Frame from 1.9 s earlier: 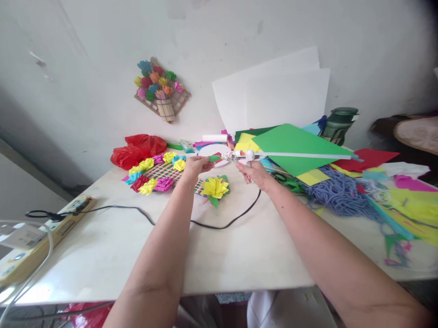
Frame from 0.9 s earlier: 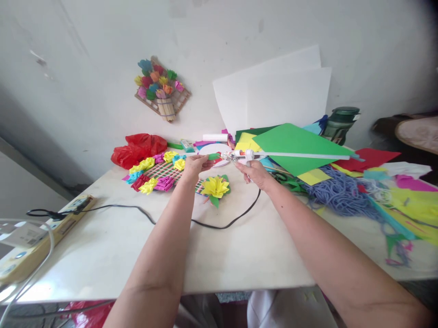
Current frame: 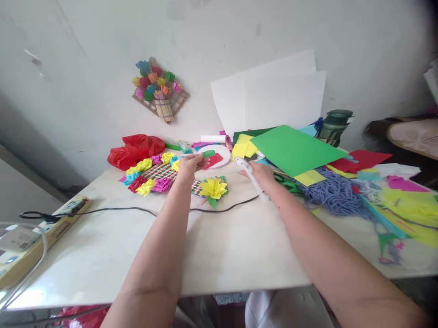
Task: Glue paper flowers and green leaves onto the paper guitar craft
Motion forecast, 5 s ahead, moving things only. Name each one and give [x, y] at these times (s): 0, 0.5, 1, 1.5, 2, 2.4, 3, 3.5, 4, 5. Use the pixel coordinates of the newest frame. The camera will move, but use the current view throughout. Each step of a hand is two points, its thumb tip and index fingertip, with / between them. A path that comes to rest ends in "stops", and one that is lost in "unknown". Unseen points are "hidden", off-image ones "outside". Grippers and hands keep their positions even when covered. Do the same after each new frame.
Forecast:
white hot glue gun: [243, 165] [238, 173] hidden hidden hidden [232, 183] stops
woven paper guitar with flowers: [168, 174] [168, 174] [168, 174] [168, 174] [168, 177] [166, 175] [153, 153] stops
green paper leaf: [209, 154] [214, 155] [220, 156] [226, 157] [218, 162] [219, 158] [215, 155] [214, 163] [213, 168] [214, 171]
left hand: [205, 153]/[204, 156] [210, 152]/[205, 159] [212, 159]/[213, 161] [181, 166]/[176, 164] [190, 181]/[182, 178] [187, 182]/[179, 182] [185, 170]/[178, 166] [184, 170]/[178, 163] stops
right hand: [240, 171]/[246, 169] [244, 174]/[246, 169] [216, 156]/[214, 158] [226, 157]/[222, 157] [225, 162]/[223, 160] [223, 158]/[225, 157] [220, 154]/[223, 158] [219, 159]/[223, 163] [219, 166]/[222, 168] [218, 169]/[221, 172]

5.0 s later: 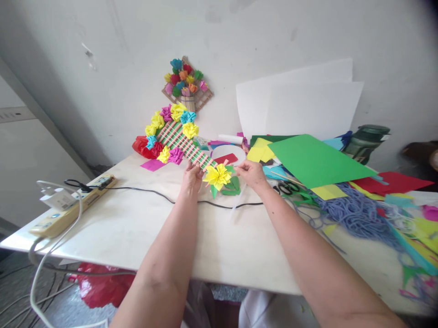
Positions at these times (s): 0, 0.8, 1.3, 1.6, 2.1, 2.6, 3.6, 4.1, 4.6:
woven paper guitar with flowers: [180, 143] [181, 143] [180, 144] [179, 144] [184, 139] [186, 138] [175, 145] [173, 152] [175, 153]
green paper leaf: [230, 169] [230, 170] [233, 169] [231, 167] [231, 171] [232, 172] [230, 163] [231, 154] [233, 153]
right hand: [235, 168]/[236, 171] [235, 169]/[236, 171] [245, 154]/[238, 167] [237, 165]/[238, 171] [234, 172]/[236, 175] [233, 172]/[236, 177] [244, 165]/[243, 171] [239, 174]/[234, 166] [235, 167]/[234, 172]

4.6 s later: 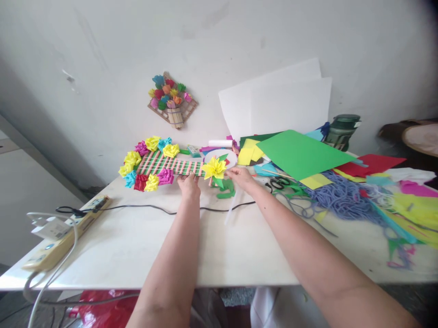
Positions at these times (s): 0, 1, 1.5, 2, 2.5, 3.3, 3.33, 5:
woven paper guitar with flowers: [166, 165] [167, 168] [182, 168] [182, 169] [181, 168] [184, 169] [184, 169] [210, 168]
green paper leaf: [223, 158] [218, 150] [228, 143] [231, 143] [231, 143] [233, 138] [233, 138] [252, 123]
left hand: [194, 172]/[185, 171] [192, 171]/[182, 169] [203, 169]/[196, 162] [200, 167]/[198, 165] [201, 168]/[199, 164] [207, 168]/[203, 165] [207, 168]/[203, 164] [166, 171]/[180, 166]
right hand: [226, 170]/[226, 175] [226, 171]/[227, 172] [218, 178]/[218, 180] [216, 188]/[215, 192] [212, 184]/[212, 187] [208, 167]/[208, 168] [208, 167]/[208, 168] [249, 151]/[245, 151]

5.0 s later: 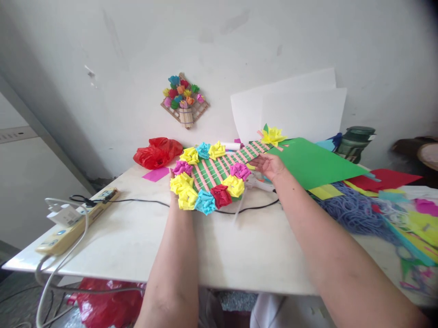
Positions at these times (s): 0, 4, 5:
woven paper guitar with flowers: [219, 169] [206, 161] [207, 158]
left hand: [177, 168]/[190, 165] [191, 167]/[178, 168] [199, 171]/[196, 165]
right hand: [259, 155]/[254, 155] [242, 165]/[243, 171] [236, 171]/[235, 173]

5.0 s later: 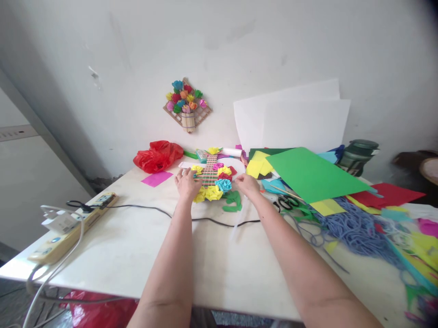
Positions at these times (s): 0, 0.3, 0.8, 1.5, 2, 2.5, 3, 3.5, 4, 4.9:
green paper leaf: hidden hidden hidden hidden hidden hidden [227, 179] [226, 174] [228, 172] [226, 170]
left hand: [199, 179]/[197, 172] [203, 180]/[202, 175] [201, 178]/[201, 172] [206, 183]/[207, 180] [206, 180]/[207, 177] [225, 180]/[225, 182] [224, 177]/[222, 182] [220, 175]/[219, 180] [223, 174]/[221, 178] [228, 173]/[227, 176]
right hand: [237, 180]/[236, 182] [239, 177]/[241, 184] [240, 192]/[239, 190] [242, 191]/[242, 192] [242, 186]/[239, 187] [231, 183]/[228, 183] [228, 176]/[233, 182] [253, 176]/[253, 179] [235, 172]/[235, 179] [234, 179]/[228, 172]

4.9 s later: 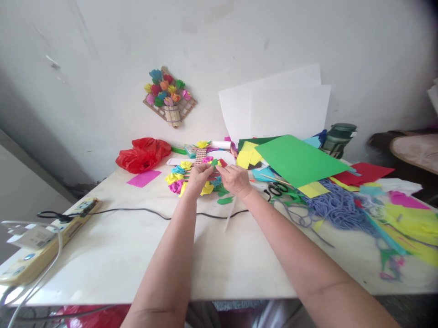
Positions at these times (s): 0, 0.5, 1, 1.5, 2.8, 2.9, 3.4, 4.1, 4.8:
white hot glue gun: [240, 186] [240, 186] [243, 177] [254, 165] [246, 173] stops
green paper leaf: [214, 163] [205, 162] [206, 163] [211, 167] [212, 170] stops
left hand: [217, 166]/[216, 169] [207, 162]/[204, 168] [206, 163]/[205, 167] [210, 167]/[208, 172] [212, 169]/[208, 172] stops
right hand: [223, 171]/[217, 165] [253, 181]/[252, 177] [251, 179]/[251, 175] [246, 172]/[246, 172] [233, 176]/[240, 179] stops

